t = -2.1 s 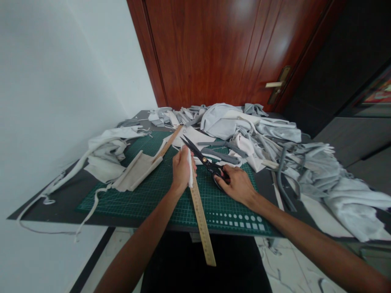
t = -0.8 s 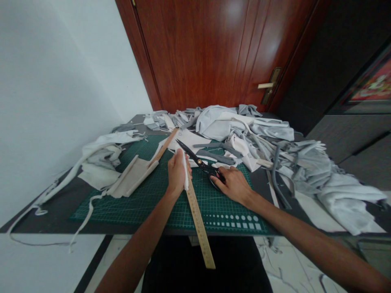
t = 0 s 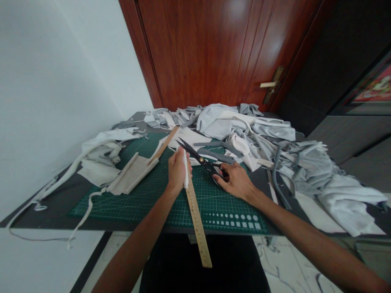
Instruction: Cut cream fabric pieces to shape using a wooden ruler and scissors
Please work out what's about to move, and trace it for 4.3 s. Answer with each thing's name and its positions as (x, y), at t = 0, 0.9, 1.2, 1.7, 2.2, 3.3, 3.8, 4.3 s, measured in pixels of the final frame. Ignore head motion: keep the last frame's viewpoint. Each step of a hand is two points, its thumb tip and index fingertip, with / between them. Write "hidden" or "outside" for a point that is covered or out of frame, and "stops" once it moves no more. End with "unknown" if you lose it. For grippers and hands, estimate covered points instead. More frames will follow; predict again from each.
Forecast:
wooden ruler: (194, 211) (194, 212) (199, 212) (200, 204) (193, 207) stops
black tailor scissors: (202, 160) (202, 160) (208, 154) (207, 154) (212, 153) (208, 158) stops
small cream fabric strip: (186, 168) (186, 165) (192, 164) (192, 161) (189, 160) (186, 161) (185, 162) (188, 164)
left hand: (183, 146)/(188, 157) (186, 149)/(190, 157) (193, 155)/(196, 158) (193, 150)/(195, 151) (191, 152)/(194, 148) (188, 152)/(185, 150) (188, 152)/(185, 151) (192, 154)/(190, 152)
right hand: (214, 175)/(222, 177) (214, 175)/(223, 179) (217, 170)/(224, 176) (217, 169)/(224, 175) (223, 167)/(230, 170) (218, 171)/(226, 167) (216, 171)/(224, 170) (216, 171)/(224, 170)

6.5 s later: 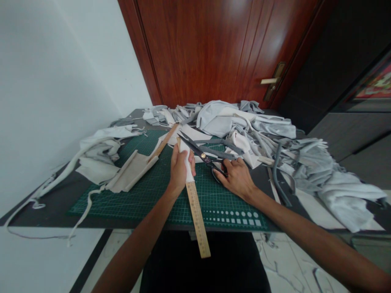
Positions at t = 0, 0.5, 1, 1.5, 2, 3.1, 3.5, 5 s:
black tailor scissors: (203, 156) (203, 157) (205, 155) (206, 155) (205, 155) (204, 155) (203, 155) (225, 147)
right hand: (213, 170)/(222, 171) (214, 171)/(222, 172) (216, 170)/(224, 169) (217, 169)/(225, 168) (217, 169)/(225, 168) (215, 169)/(224, 168) (214, 169)/(223, 169) (225, 157)/(232, 169)

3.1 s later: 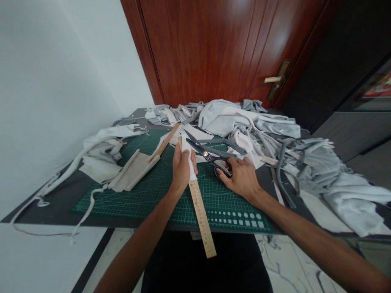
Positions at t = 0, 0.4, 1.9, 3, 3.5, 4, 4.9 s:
wooden ruler: (198, 202) (198, 203) (195, 204) (190, 206) stops
black tailor scissors: (206, 155) (205, 155) (227, 146) (215, 163) (214, 162) (213, 161) (210, 160)
left hand: (191, 148)/(189, 145) (193, 150)/(191, 149) (194, 149)/(194, 147) (192, 144)/(187, 157) (195, 145)/(189, 161) stops
right hand: (217, 169)/(226, 168) (216, 169)/(225, 169) (227, 156)/(234, 169) (224, 178)/(229, 182) (222, 173)/(232, 182) (221, 174)/(231, 185) (219, 176)/(231, 187)

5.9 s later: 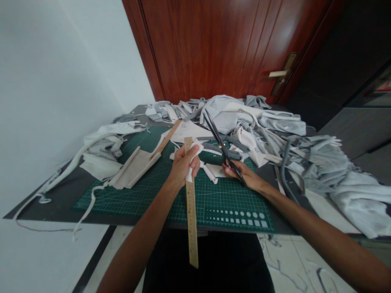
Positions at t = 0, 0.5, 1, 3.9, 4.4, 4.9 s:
wooden ruler: (191, 204) (193, 177) (199, 167) (198, 177) stops
black tailor scissors: (222, 148) (220, 151) (216, 151) (220, 156) stops
small cream fabric strip: (193, 157) (185, 136) (185, 138) (193, 144) stops
left hand: (202, 145)/(196, 153) (191, 127)/(187, 131) (192, 128)/(184, 128) (194, 140)/(195, 141) stops
right hand: (224, 170)/(229, 174) (220, 174)/(227, 174) (227, 162)/(234, 161) unknown

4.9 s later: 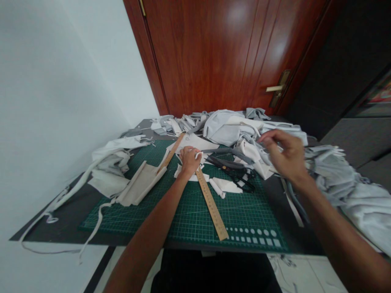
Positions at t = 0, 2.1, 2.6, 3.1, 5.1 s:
small cream fabric strip: (198, 158) hidden hidden (200, 149) hidden

